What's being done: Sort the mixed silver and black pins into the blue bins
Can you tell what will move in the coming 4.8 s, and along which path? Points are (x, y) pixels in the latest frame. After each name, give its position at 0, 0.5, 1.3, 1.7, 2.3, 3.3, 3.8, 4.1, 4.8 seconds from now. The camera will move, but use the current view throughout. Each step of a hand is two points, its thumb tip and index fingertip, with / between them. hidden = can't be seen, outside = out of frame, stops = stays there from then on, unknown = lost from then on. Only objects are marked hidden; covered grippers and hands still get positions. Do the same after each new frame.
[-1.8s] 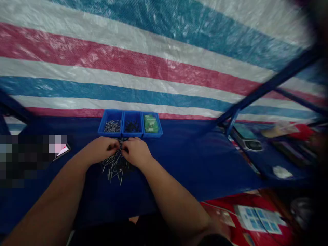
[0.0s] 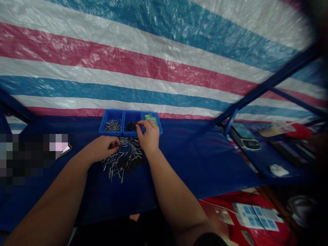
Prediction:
black pin: hidden hidden (126, 150) (126, 145) (137, 125) hidden hidden hidden hidden
silver pins: hidden hidden hidden hidden (118, 144) (108, 126) (110, 128) hidden hidden
left hand: (118, 148)/(119, 147) (120, 149)/(124, 144) (118, 147)/(118, 148) (115, 148)/(118, 146) (116, 147)/(118, 148) (108, 127)/(107, 126) (110, 128)/(109, 126) (115, 143)/(115, 144) (116, 148)/(117, 147)
right hand: (139, 125)/(138, 124) (133, 143)/(130, 143) (129, 154)/(128, 154) (128, 147)/(127, 147) (139, 126)/(138, 125) (137, 134)/(135, 134) (136, 138)/(133, 138) (136, 141)/(134, 141) (133, 146)/(131, 144)

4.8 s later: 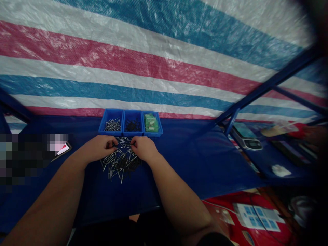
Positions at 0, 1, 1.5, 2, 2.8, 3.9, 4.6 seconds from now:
black pin: hidden hidden hidden (136, 149) (135, 138) hidden hidden
black pin: hidden hidden hidden hidden hidden (131, 147) (133, 130)
left hand: (115, 148)/(117, 147) (120, 151)/(118, 145) (121, 150)/(120, 145) (126, 150)/(128, 147) (127, 148)/(130, 144) (126, 148)/(130, 145) (125, 148)/(127, 147)
right hand: (132, 145)/(131, 144) (145, 143)/(144, 144) (144, 148)/(141, 147) (138, 148)/(137, 147) (137, 140)/(136, 138) (135, 149)/(132, 147) (133, 131)/(133, 130)

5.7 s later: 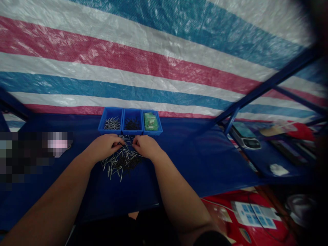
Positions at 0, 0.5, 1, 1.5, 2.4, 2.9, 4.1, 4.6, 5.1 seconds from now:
black pin: hidden hidden hidden (120, 144) (133, 127) hidden hidden hidden hidden
black pin: hidden hidden hidden hidden hidden (140, 141) (133, 129) hidden hidden
left hand: (120, 145)/(124, 146) (121, 146)/(123, 144) (119, 145)/(121, 145) (116, 145)/(117, 145) (116, 144)/(117, 145) (117, 144)/(120, 142) stops
right hand: (134, 145)/(134, 144) (135, 144)/(134, 143) (129, 140)/(128, 132) (122, 145)/(122, 145) (134, 129)/(133, 127) (142, 142)/(140, 137) (135, 132)/(134, 128) (142, 144)/(141, 142) (137, 140)/(136, 140)

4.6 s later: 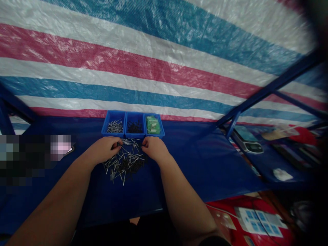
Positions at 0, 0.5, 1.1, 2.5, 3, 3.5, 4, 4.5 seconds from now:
black pin: hidden hidden (144, 142) (140, 132) hidden hidden hidden hidden
left hand: (121, 147)/(122, 145) (121, 147)/(123, 145) (121, 147)/(122, 146) (121, 147)/(123, 146) (120, 147)/(122, 145) (116, 145)/(118, 144) (118, 146)/(120, 146) (124, 155)/(125, 154)
right hand: (144, 147)/(143, 145) (140, 143)/(139, 143) (145, 143)/(145, 143) (141, 134)/(140, 132) (141, 149)/(138, 149) (142, 148)/(141, 148) (146, 138)/(144, 138) (147, 157)/(144, 154)

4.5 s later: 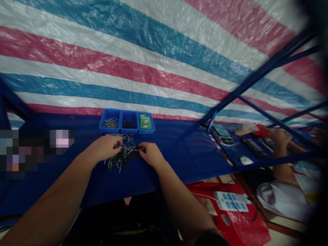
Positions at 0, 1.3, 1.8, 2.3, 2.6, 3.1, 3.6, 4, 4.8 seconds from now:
silver pins: hidden hidden hidden hidden (107, 151) (116, 127) hidden hidden hidden
black pin: hidden hidden hidden hidden hidden (118, 146) (128, 135) (132, 125) hidden
left hand: (120, 148)/(121, 147) (112, 158)/(111, 159) (104, 154)/(103, 155) (109, 155)/(110, 152) (108, 153)/(109, 151) (116, 129)/(117, 127) (117, 129)/(118, 128) (111, 136)/(112, 136) (111, 147)/(113, 149)
right hand: (140, 150)/(138, 147) (139, 146)/(137, 143) (141, 148)/(139, 147) (123, 150)/(119, 147) (118, 149)/(116, 149) (119, 149)/(118, 148) (129, 138)/(128, 138) (132, 125)/(133, 122) (125, 137)/(123, 137)

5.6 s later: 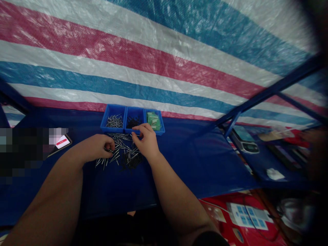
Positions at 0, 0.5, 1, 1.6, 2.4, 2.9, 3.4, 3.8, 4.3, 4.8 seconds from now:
black pin: hidden hidden (124, 136) (138, 127) hidden hidden hidden hidden hidden hidden
black pin: hidden hidden hidden hidden hidden (124, 141) (134, 127) hidden hidden hidden
silver pin: hidden hidden hidden hidden hidden hidden (85, 179) (86, 173) (99, 137) hidden
left hand: (111, 152)/(112, 153) (111, 150)/(112, 151) (117, 139)/(117, 140) (108, 147)/(111, 147) (105, 150)/(108, 150) (120, 142)/(121, 142) (98, 122)/(96, 122) (84, 176)/(83, 173) (99, 138)/(99, 135) (88, 149)/(88, 143)
right hand: (133, 132)/(132, 128) (131, 136)/(129, 136) (127, 140)/(124, 134) (138, 129)/(140, 120) (132, 136)/(131, 134) (124, 143)/(124, 142) (134, 129)/(136, 121) (135, 134)/(134, 133) (136, 135)/(134, 134) (145, 149)/(143, 147)

